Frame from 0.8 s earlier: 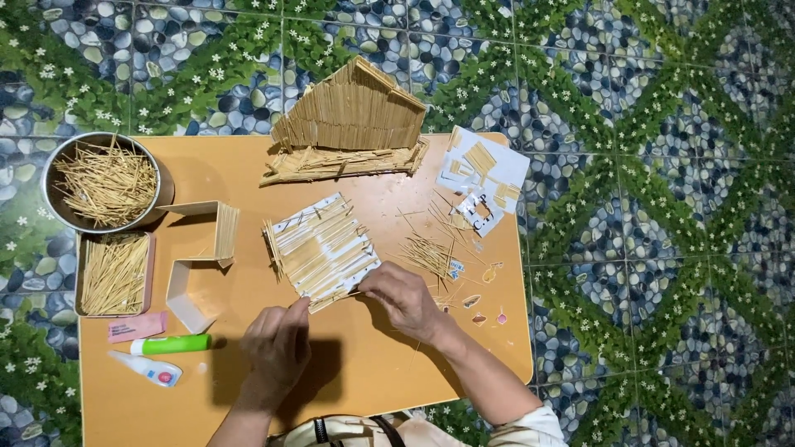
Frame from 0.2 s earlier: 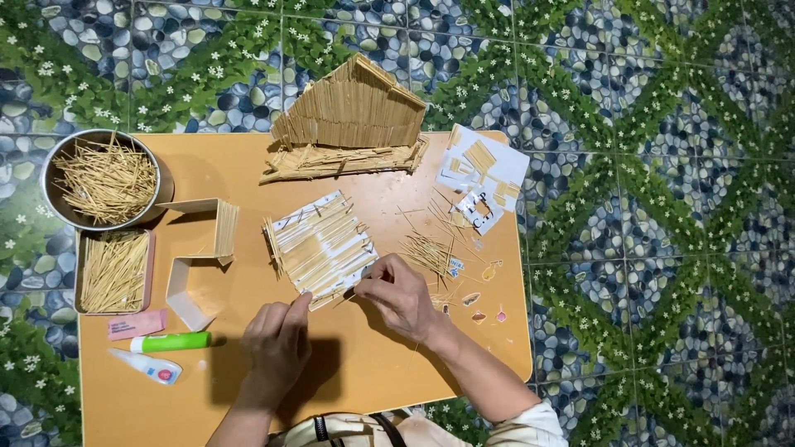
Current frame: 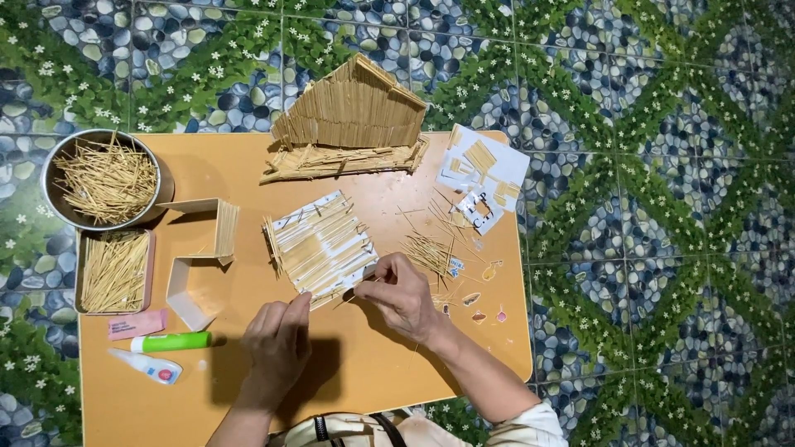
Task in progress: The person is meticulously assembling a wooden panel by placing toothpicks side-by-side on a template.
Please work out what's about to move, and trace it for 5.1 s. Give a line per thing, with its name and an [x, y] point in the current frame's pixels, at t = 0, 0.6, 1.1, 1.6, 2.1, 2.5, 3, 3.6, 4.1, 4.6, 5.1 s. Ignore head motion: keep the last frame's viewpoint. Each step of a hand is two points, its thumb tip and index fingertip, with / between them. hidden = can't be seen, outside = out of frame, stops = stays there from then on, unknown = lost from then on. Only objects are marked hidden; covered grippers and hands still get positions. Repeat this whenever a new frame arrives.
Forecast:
thin wooden toothpick: [344, 300] [336, 297] [333, 297] [330, 298] [329, 298] [331, 297] [328, 297] [328, 297] [328, 297] [328, 297] hidden
thin wooden toothpick: hidden hidden hidden hidden hidden hidden hidden [407, 299] [412, 296] [377, 316] [331, 303]
left hand: [304, 308]/[307, 293] [303, 310]/[307, 296] [304, 310]/[308, 296] [306, 306]/[307, 294] [306, 306]/[305, 295] [305, 305]/[305, 294] [306, 317]/[311, 313] [339, 334]/[349, 321] [341, 336]/[350, 323] [352, 336]/[355, 323] [314, 317]/[313, 309]
right hand: [359, 290]/[355, 288] [362, 292]/[357, 287] [359, 295]/[358, 290] [349, 291]/[347, 286] [350, 289]/[343, 284] [354, 286]/[353, 280] [414, 306]/[413, 294] [404, 301]/[407, 296] [426, 304]/[416, 301] [405, 304]/[405, 306] [344, 298]/[344, 294]

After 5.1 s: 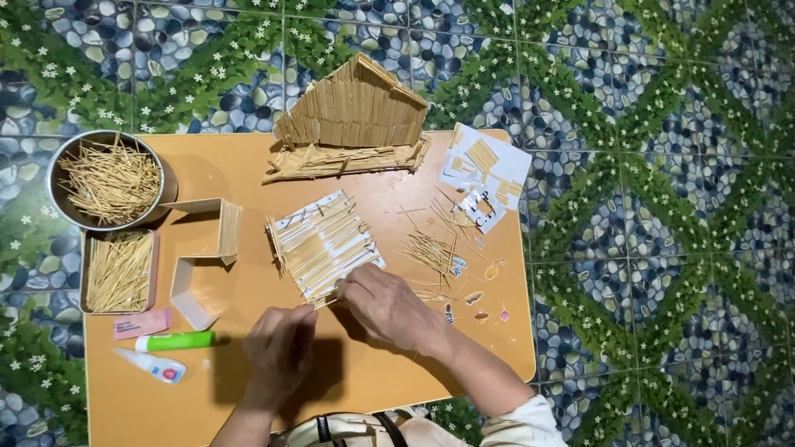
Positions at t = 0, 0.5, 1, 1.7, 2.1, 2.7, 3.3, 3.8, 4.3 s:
thin wooden toothpick: hidden hidden hidden [386, 307] [380, 318] [354, 308] [330, 299] stops
left hand: [314, 317]/[312, 309] [308, 307]/[309, 293] [300, 312]/[306, 300] [373, 330]/[374, 305] [367, 329]/[370, 323] [332, 323]/[336, 317] [302, 308]/[304, 299] stops
right hand: [344, 298]/[343, 294] [349, 288]/[339, 283] [388, 290]/[389, 280] [399, 312]/[404, 309] [392, 321]/[391, 314] [373, 304]/[368, 300] [353, 302]/[345, 296] [356, 300]/[349, 291] [359, 292]/[362, 292]

